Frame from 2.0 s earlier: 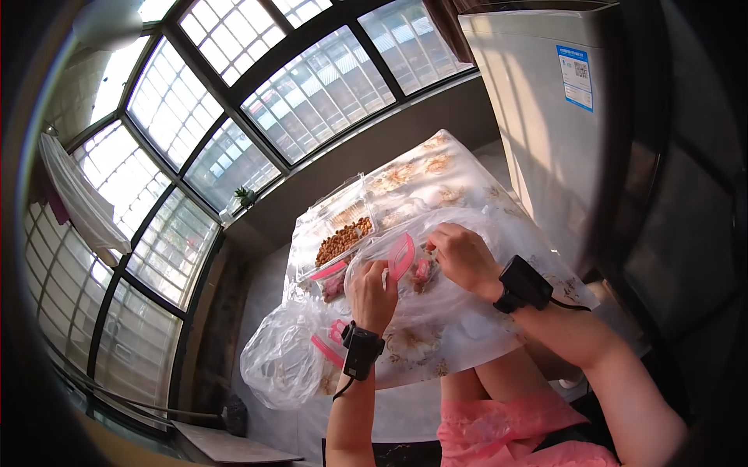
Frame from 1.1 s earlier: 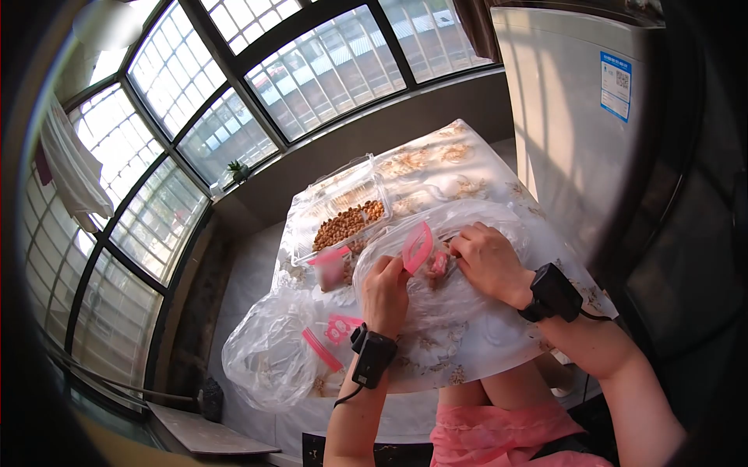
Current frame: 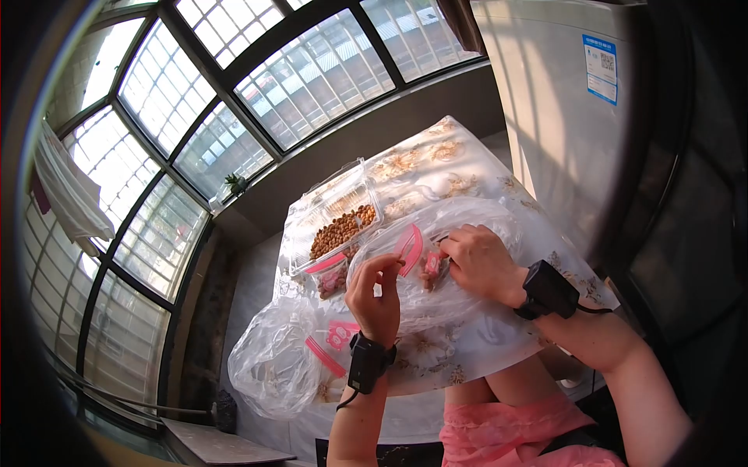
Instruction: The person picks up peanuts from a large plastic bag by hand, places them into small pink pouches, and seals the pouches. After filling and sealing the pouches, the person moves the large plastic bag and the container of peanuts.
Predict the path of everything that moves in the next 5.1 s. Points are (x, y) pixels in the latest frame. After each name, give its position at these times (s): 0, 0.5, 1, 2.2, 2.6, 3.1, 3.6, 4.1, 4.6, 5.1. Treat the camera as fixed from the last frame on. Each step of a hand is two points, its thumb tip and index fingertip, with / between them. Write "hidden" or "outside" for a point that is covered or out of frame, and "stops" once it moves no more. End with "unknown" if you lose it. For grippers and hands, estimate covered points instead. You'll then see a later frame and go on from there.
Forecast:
single brown peanut: (401, 263) (423, 299) (423, 299) (423, 299) (423, 299) hidden hidden hidden hidden hidden
left hand: (395, 262)/(395, 259) (391, 262)/(388, 260) (407, 264)/(405, 260) (401, 280)/(402, 268) (397, 277)/(400, 266) (381, 264)/(382, 262) (386, 263)/(390, 255) (390, 263)/(392, 258) (401, 267)/(398, 258) (409, 269)/(410, 264)
right hand: (452, 262)/(448, 254) (452, 261)/(446, 252) (434, 256)/(423, 246) (436, 271)/(434, 274) (434, 273)/(434, 275) (432, 303)/(432, 298) (430, 306)/(428, 300) (429, 305)/(434, 296) (425, 294)/(428, 286) (428, 258)/(426, 247)

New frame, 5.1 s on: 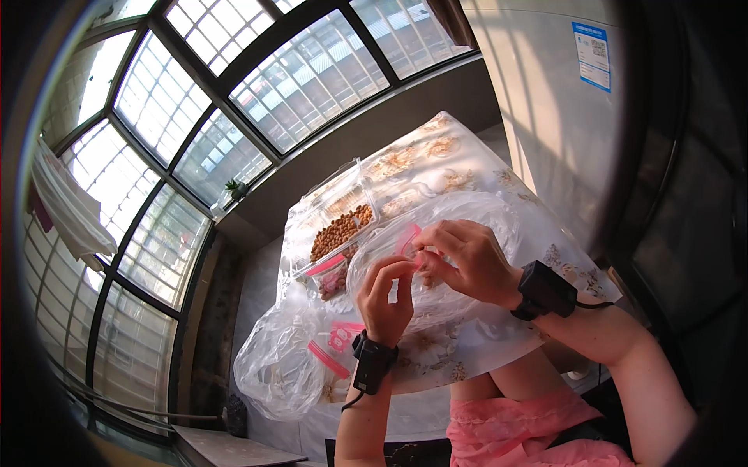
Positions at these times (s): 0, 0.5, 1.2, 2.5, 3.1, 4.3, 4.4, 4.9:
small clear pouch with pink zip top: (416, 250) (418, 250) (415, 260) (420, 258) (420, 258) (383, 260) stops
left hand: (407, 269)/(408, 264) (413, 272)/(416, 269) (407, 267)/(396, 252) (389, 268)/(385, 257) (432, 276)/(405, 254) (392, 262)/(384, 270) (392, 263)/(383, 269) (393, 261)/(374, 253)
right hand: (424, 257)/(422, 246) (423, 256)/(421, 248) (427, 237)/(416, 229) (455, 251)/(445, 241) (446, 262)/(437, 238) (448, 263)/(439, 233) (448, 264)/(439, 234) (447, 268)/(438, 249)

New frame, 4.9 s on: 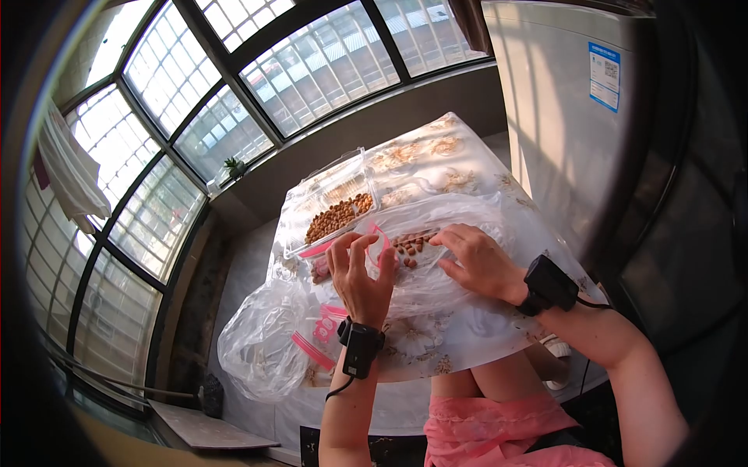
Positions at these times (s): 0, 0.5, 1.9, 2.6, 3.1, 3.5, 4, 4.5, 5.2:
left hand: (391, 249)/(373, 239) (382, 253)/(381, 240) (403, 259)/(397, 252) (373, 247)/(366, 243) (372, 244)/(362, 239) (375, 248)/(371, 242) (378, 248)/(375, 244) (412, 262)/(398, 253) (376, 247)/(365, 246)
right hand: (443, 262)/(436, 242) (424, 288)/(413, 260) (415, 257)/(404, 243) (421, 246)/(410, 229) (436, 245)/(425, 239) (447, 246)/(434, 243) (446, 246)/(436, 244) (423, 255)/(416, 236) (425, 240)/(422, 229)

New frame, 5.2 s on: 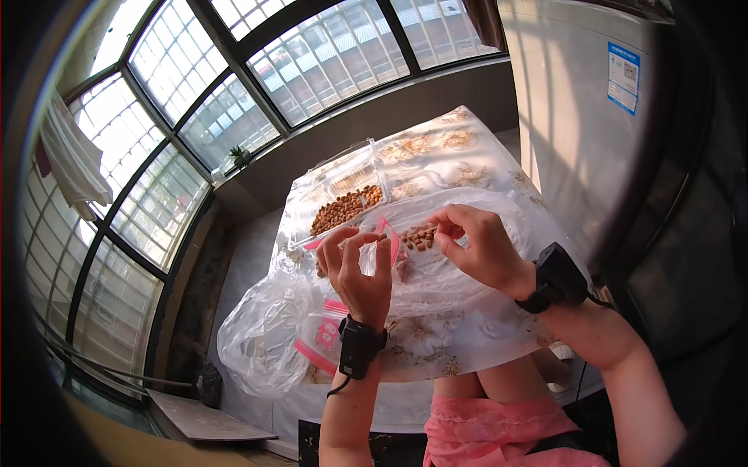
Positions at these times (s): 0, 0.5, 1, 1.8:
left hand: (387, 242)/(375, 241) (383, 241)/(372, 242) (385, 240)/(377, 243) (412, 248)/(366, 228)
right hand: (439, 237)/(436, 225) (471, 231)/(468, 227) (473, 245)/(472, 241) (404, 241)/(405, 232)

